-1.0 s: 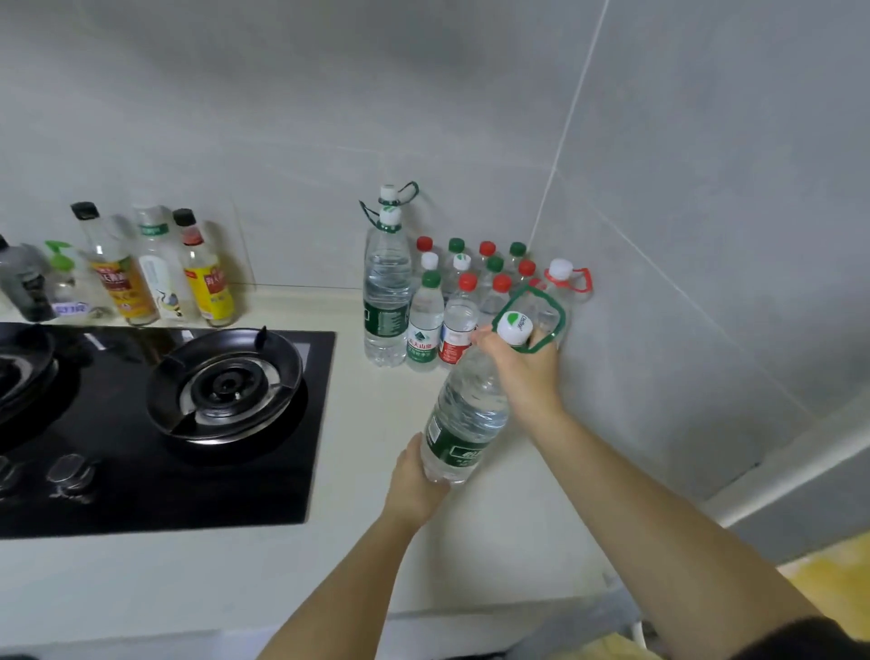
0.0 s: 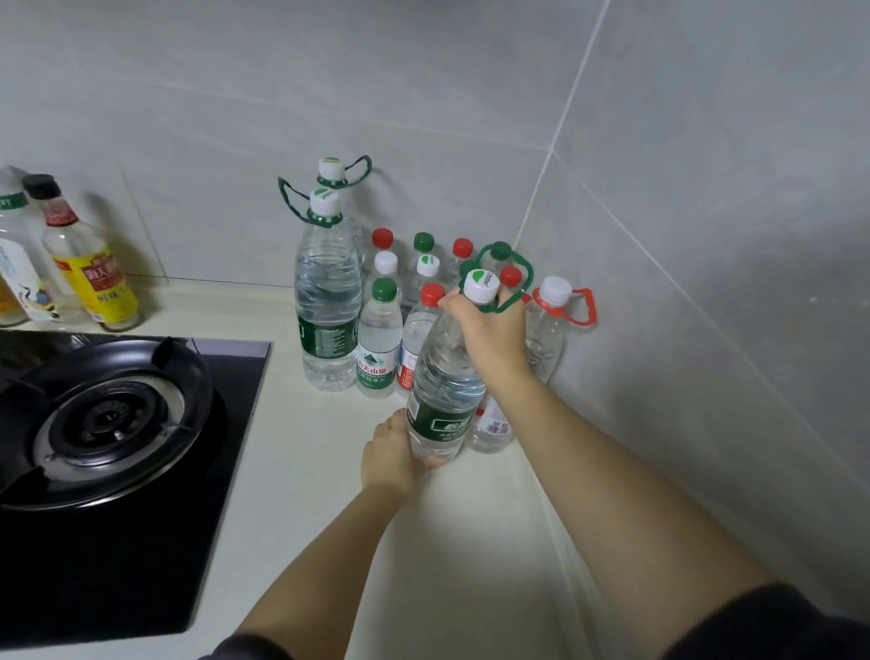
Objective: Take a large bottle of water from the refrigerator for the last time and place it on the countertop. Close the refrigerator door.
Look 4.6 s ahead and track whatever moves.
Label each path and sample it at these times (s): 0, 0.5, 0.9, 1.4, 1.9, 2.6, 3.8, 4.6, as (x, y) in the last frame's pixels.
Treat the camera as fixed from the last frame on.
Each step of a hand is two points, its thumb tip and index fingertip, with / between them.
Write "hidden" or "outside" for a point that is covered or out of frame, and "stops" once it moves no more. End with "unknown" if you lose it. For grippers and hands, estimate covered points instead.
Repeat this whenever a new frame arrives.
large water bottle with green label and handle: (450, 374) (451, 360) (448, 353) (457, 353) (457, 350) (420, 395) hidden hidden
left hand: (449, 453)/(410, 422) (446, 439)/(411, 402) (440, 434)/(409, 398) (454, 395)/(423, 347) (443, 420)/(417, 370) outside unknown
right hand: (447, 300)/(457, 303) (453, 289)/(458, 290) (450, 279)/(457, 276) (502, 350)/(499, 347) (501, 426)/(502, 404) (41, 653)/(35, 550) unknown

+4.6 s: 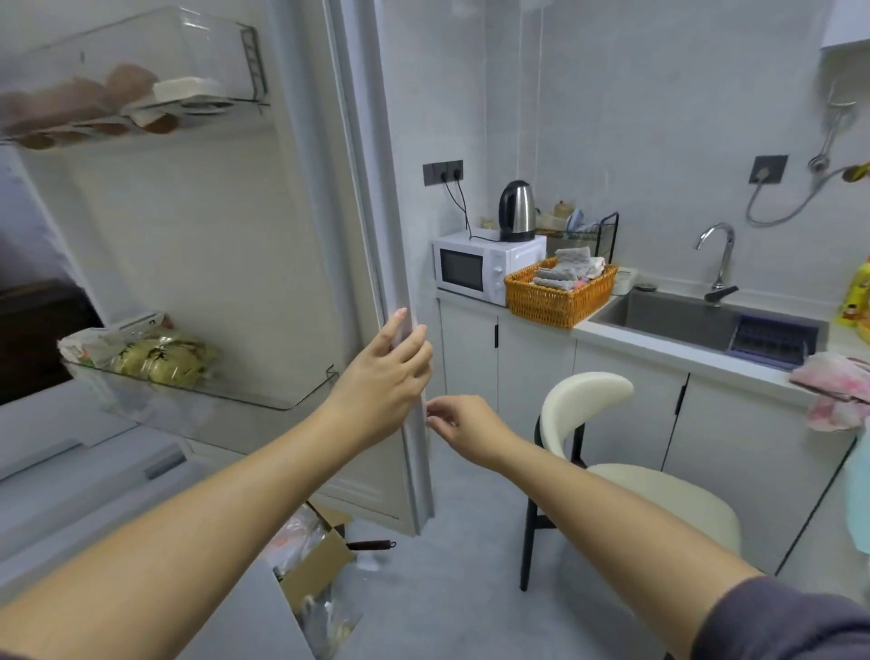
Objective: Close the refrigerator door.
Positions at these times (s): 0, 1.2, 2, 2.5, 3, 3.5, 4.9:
white refrigerator door: (238, 259) outside outside outside outside outside outside
left hand: (406, 381)/(416, 356) (170, 510)/(81, 449) outside outside outside outside outside
right hand: (430, 418)/(427, 424) (215, 254)/(18, 177) outside outside outside outside outside

